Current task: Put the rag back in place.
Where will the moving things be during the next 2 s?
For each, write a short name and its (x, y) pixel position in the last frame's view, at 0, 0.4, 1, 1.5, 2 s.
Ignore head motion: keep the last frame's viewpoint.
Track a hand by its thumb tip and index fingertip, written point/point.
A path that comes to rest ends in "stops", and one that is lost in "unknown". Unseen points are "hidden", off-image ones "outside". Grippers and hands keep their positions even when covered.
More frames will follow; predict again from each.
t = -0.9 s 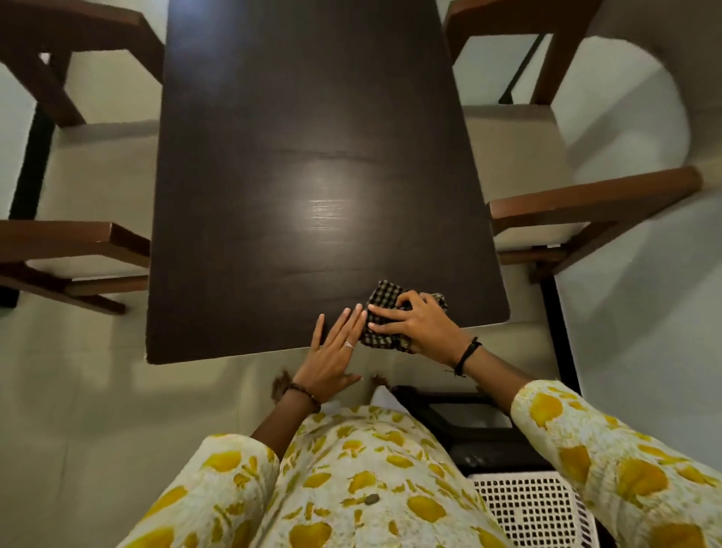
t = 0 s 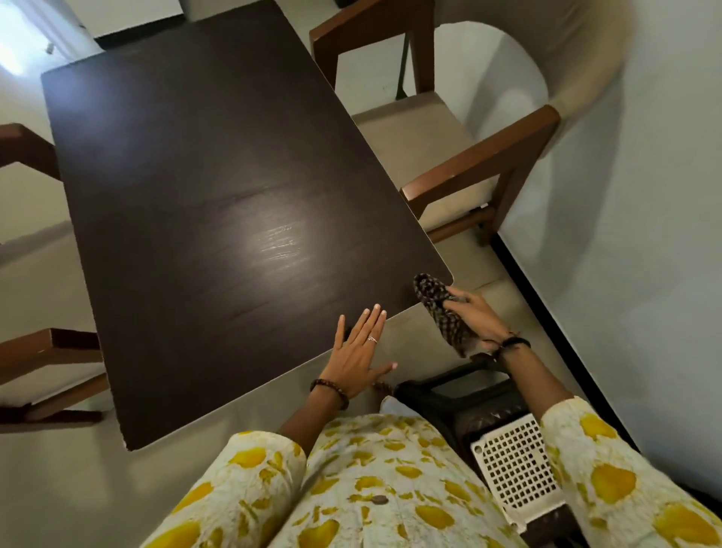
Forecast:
black and beige checkered rag: (442, 311) (406, 347) (503, 456) (553, 475) (535, 468)
left hand: (397, 359)/(383, 310) (378, 339)/(366, 315) (479, 451)/(488, 393) (529, 460)/(555, 455) (516, 477)/(528, 449)
right hand: (442, 302)/(435, 290) (448, 329)/(401, 325) (522, 478)/(531, 466) (560, 495)/(580, 500) (543, 494)/(548, 473)

